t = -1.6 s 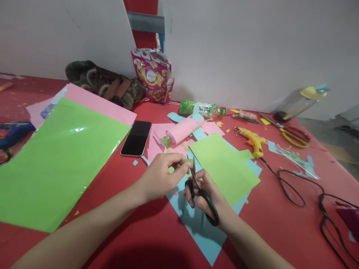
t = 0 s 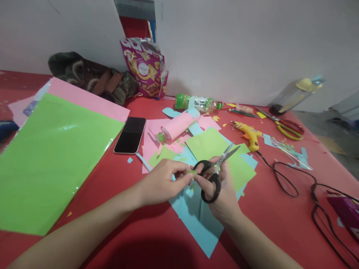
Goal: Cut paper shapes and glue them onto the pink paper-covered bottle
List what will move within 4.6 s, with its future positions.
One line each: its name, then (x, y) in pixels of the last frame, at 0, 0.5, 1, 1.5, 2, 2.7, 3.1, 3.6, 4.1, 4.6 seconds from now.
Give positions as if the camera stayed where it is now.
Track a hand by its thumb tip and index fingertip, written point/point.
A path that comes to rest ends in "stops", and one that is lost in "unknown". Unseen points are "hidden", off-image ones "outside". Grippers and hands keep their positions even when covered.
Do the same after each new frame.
black-handled scissors: (214, 169) (210, 168) (210, 168) (210, 169) (209, 169) (192, 183) stops
small green paper piece: (192, 173) (192, 172) (192, 172) (193, 172) (190, 171) (183, 157) stops
left hand: (193, 175)/(185, 188) (190, 170)/(188, 186) (191, 174)/(188, 186) (192, 174)/(184, 186) (188, 169)/(182, 180) (182, 158)/(177, 169) (183, 160)/(177, 172) (184, 159)/(178, 171) (183, 159)/(176, 172) (181, 159)/(174, 172)
right hand: (196, 174)/(211, 163) (193, 175)/(208, 163) (193, 174)/(208, 163) (194, 175)/(208, 163) (192, 176)/(205, 164) (193, 196)/(189, 179) (195, 196)/(190, 179) (195, 195)/(191, 178) (194, 195)/(191, 179) (192, 196)/(191, 180)

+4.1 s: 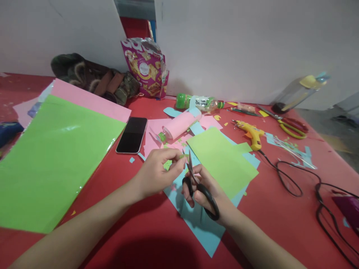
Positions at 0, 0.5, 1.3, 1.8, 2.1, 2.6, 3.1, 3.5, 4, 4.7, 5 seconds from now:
black-handled scissors: (195, 182) (194, 182) (194, 183) (193, 183) (193, 182) (194, 182) (193, 180) (193, 178) (209, 171) stops
small green paper piece: (186, 157) (185, 157) (184, 159) (184, 159) (185, 158) (185, 157) (186, 156) (183, 154) (194, 172) (194, 175) (192, 176)
left hand: (184, 158)/(178, 171) (183, 159)/(176, 172) (184, 162)/(179, 174) (184, 161)/(177, 174) (183, 160)/(178, 173) (184, 160)/(176, 173) (186, 158)/(181, 170) (184, 155)/(181, 167) (192, 172)/(187, 185) (191, 173)/(189, 190) (190, 176)/(183, 190)
right hand: (196, 194)/(193, 179) (194, 195)/(193, 180) (198, 198)/(192, 182) (194, 197)/(191, 181) (194, 196)/(191, 181) (195, 194)/(192, 181) (194, 188)/(190, 175) (192, 185)/(190, 174) (194, 176)/(206, 165) (192, 179)/(205, 166) (191, 180)/(203, 166)

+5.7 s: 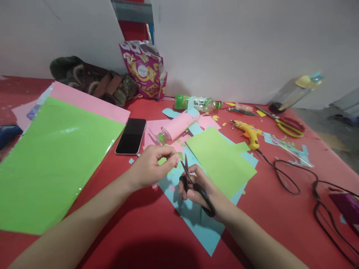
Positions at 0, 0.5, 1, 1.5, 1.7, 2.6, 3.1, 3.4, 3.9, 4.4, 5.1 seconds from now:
black-handled scissors: (192, 185) (192, 185) (191, 185) (192, 184) (193, 183) (192, 182) (191, 180) (189, 176) (187, 176) (186, 178) (185, 181)
small green paper piece: (180, 156) (183, 162) (181, 162) (182, 160) (183, 160) (187, 161) (185, 161) (182, 157) (180, 158) (180, 160) (180, 162)
left hand: (178, 157)/(172, 168) (181, 161)/(176, 174) (179, 164)/(171, 176) (181, 161)/(176, 175) (183, 161)/(179, 174) (185, 163)/(179, 177) (187, 162)/(182, 177) (184, 159)/(179, 175) (183, 159)/(176, 176) (181, 160)/(175, 179) (179, 162)/(173, 184)
right hand: (188, 193)/(188, 178) (187, 194)/(190, 179) (184, 195)/(188, 181) (191, 193)/(189, 180) (193, 193)/(191, 179) (191, 190)/(191, 179) (188, 192)/(188, 178) (191, 191)/(186, 174) (192, 190)/(185, 175) (190, 192)/(182, 178) (190, 193)/(181, 178)

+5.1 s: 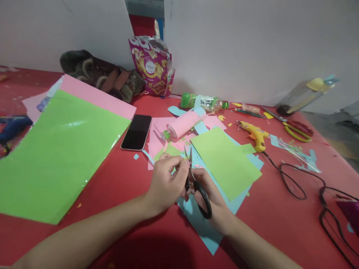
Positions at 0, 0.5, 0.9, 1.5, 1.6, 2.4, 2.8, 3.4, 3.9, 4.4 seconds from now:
black-handled scissors: (192, 179) (192, 179) (192, 179) (191, 177) (191, 176) (211, 168) (204, 174) (219, 168) (218, 168) (208, 170)
small green paper piece: (187, 160) (187, 160) (187, 160) (187, 158) (187, 158) (197, 177) (192, 184) (202, 172) (202, 172) (196, 175)
left hand: (186, 160)/(180, 181) (185, 159)/(180, 180) (186, 159)/(179, 178) (185, 159)/(179, 177) (185, 158)/(180, 177) (193, 180)/(182, 186) (185, 187)/(175, 190) (200, 180)/(197, 188) (200, 174)/(194, 187) (194, 180)/(184, 192)
right hand: (197, 191)/(187, 176) (194, 192)/(187, 179) (192, 192)/(186, 179) (191, 189)/(188, 178) (190, 187)/(189, 176) (198, 178)/(209, 162) (191, 193)/(202, 167) (204, 174)/(219, 162) (203, 174)/(219, 164) (194, 181)/(210, 165)

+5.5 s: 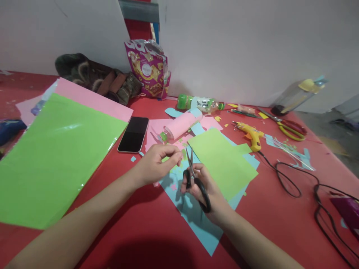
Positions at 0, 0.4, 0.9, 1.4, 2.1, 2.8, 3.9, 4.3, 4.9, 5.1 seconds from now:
left hand: (181, 155)/(176, 167) (180, 153)/(174, 166) (183, 158)/(177, 171) (184, 158)/(178, 172) (184, 158)/(178, 171) (184, 158)/(181, 171) (183, 158)/(180, 171) (183, 158)/(178, 173) (185, 160)/(180, 174) (184, 161)/(182, 174)
right hand: (193, 186)/(191, 172) (194, 193)/(188, 178) (197, 193)/(190, 177) (197, 194)/(190, 178) (195, 192)/(190, 178) (197, 192)/(190, 177) (195, 192)/(191, 178) (194, 191)/(191, 178) (197, 194)/(191, 177) (197, 194)/(191, 178)

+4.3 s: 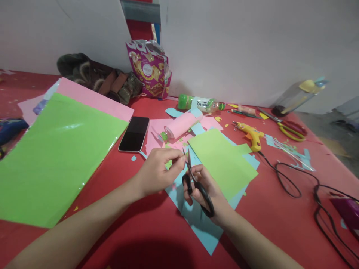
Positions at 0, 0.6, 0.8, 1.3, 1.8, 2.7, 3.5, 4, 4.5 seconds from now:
black-handled scissors: (194, 179) (194, 180) (193, 180) (194, 181) (193, 181) (193, 182) (192, 183) (191, 182) (206, 168)
small green paper piece: (187, 156) (187, 158) (187, 159) (186, 158) (186, 158) (186, 160) (184, 160) (183, 156) (191, 172)
left hand: (183, 158)/(178, 172) (185, 159)/(181, 173) (184, 160)/(182, 173) (185, 160)/(180, 173) (184, 160)/(179, 174) (185, 161)/(178, 175) (183, 163)/(176, 177) (183, 159)/(175, 174) (188, 169)/(180, 183)
right hand: (194, 190)/(191, 177) (197, 193)/(191, 177) (197, 193)/(191, 177) (198, 193)/(191, 178) (197, 195)/(190, 179) (199, 196)/(190, 180) (197, 196)/(190, 180) (197, 194)/(188, 180) (193, 177)/(205, 164)

